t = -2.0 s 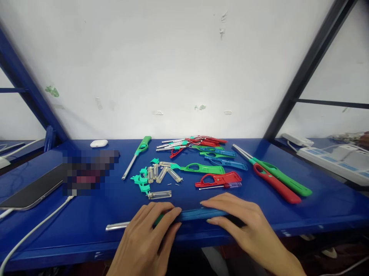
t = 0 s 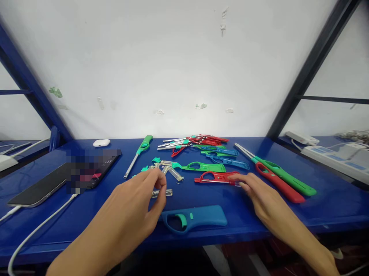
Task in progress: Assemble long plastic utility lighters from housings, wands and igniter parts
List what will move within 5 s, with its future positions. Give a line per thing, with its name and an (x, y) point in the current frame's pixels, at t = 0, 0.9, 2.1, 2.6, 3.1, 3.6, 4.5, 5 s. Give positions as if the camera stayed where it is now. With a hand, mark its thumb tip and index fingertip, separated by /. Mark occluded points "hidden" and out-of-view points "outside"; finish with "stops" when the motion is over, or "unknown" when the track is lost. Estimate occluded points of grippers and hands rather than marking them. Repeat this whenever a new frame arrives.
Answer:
blue utility lighter: (173, 220) (174, 221) (184, 203) (187, 201) (187, 202) (188, 202) (189, 195) (178, 209)
small screwdriver with purple and red handle: (232, 183) (219, 202) (231, 199) (232, 193) (233, 194) (246, 200) (252, 211) (236, 232)
left hand: (162, 185)/(162, 189) (147, 206)/(145, 211) (153, 194)/(163, 205) (160, 192)/(168, 203) (171, 205)/(170, 203) (178, 202)/(179, 203) (180, 194)/(184, 194) (154, 195)/(155, 205)
right hand: (243, 185)/(230, 178) (203, 215)/(206, 207) (213, 201)/(230, 208) (215, 195)/(231, 203) (216, 195)/(233, 204) (219, 197)/(245, 208) (216, 204)/(251, 215) (211, 218)/(238, 234)

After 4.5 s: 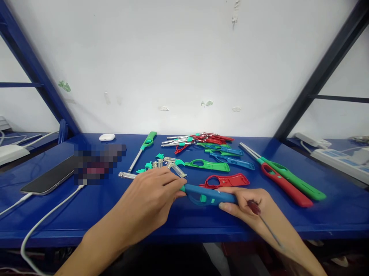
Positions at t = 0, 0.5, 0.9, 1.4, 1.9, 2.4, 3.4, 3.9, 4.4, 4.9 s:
blue utility lighter: (191, 192) (180, 205) (182, 208) (182, 208) (174, 210) (175, 209) (173, 211) stops
small screwdriver with purple and red handle: (257, 212) (240, 231) (249, 187) (257, 185) (290, 191) (283, 188) (261, 179) (252, 183) (258, 182) (249, 182)
left hand: (183, 190)/(187, 191) (157, 190)/(158, 200) (154, 187)/(156, 198) (175, 182)/(172, 187) (223, 201)/(231, 206) (227, 201)/(233, 206) (232, 218)/(236, 205) (231, 213)/(233, 209) stops
right hand: (220, 202)/(255, 215) (214, 216)/(240, 234) (260, 185)/(246, 202) (263, 181)/(259, 183) (327, 186)/(289, 189) (305, 179)/(279, 187) (244, 179)/(258, 156) (241, 183)/(245, 174) (271, 174)/(263, 167) (251, 178)/(257, 169)

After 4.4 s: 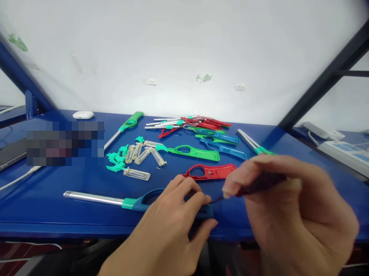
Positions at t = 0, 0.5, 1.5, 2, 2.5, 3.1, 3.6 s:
small screwdriver with purple and red handle: (245, 189) (229, 187) (226, 186) (230, 181) (234, 189) (227, 189) (229, 187)
right hand: (269, 177)/(258, 164) (235, 180)/(246, 168) (226, 179)/(239, 158) (231, 179)/(234, 156) (239, 176)/(248, 168) (231, 185)/(231, 175) (226, 181)/(228, 167)

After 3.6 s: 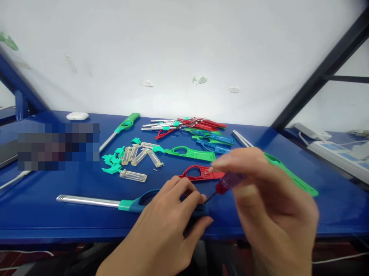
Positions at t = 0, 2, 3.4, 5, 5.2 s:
blue utility lighter: (138, 204) (142, 177) (293, 150) (286, 153) (286, 153)
red utility lighter: hidden (285, 172) (285, 172) (109, 215) (119, 208)
small screwdriver with purple and red handle: (223, 186) hidden hidden (265, 201) hidden
left hand: (204, 211)/(206, 206) (191, 214)/(239, 193) (325, 175)/(335, 172) (144, 234)/(170, 209) (145, 223)/(172, 199)
right hand: (220, 180)/(221, 167) (282, 192)/(289, 193) (305, 186)/(309, 186) (212, 180)/(204, 179) (175, 173)/(164, 176)

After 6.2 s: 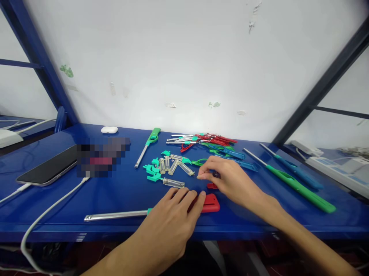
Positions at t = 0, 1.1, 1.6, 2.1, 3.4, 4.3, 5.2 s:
small screwdriver with purple and red handle: hidden (234, 203) (237, 209) (243, 215) hidden hidden (230, 173)
left hand: (179, 222)/(206, 196) (180, 217)/(205, 196) (181, 216)/(205, 196) (180, 216)/(205, 196) (186, 217)/(207, 197) (187, 217)/(207, 196) (182, 217)/(205, 198)
right hand: (202, 173)/(201, 178) (216, 191)/(213, 198) (218, 195)/(216, 202) (219, 201)/(216, 201) (261, 175)/(265, 214) (249, 176)/(260, 213) (238, 165)/(224, 153)

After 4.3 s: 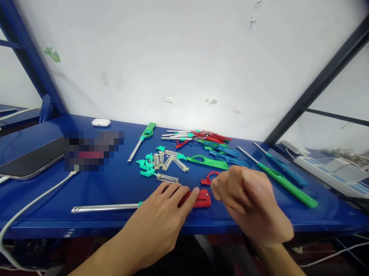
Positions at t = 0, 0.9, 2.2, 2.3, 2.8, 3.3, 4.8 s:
small screwdriver with purple and red handle: hidden (223, 169) (222, 175) (220, 177) (220, 176) (219, 175) (225, 178)
right hand: (243, 171)/(251, 207) (232, 161)/(219, 148) (218, 174)/(218, 164) (226, 169)/(218, 158) (221, 173)/(224, 164) (225, 165)/(216, 157) (230, 173)/(225, 165)

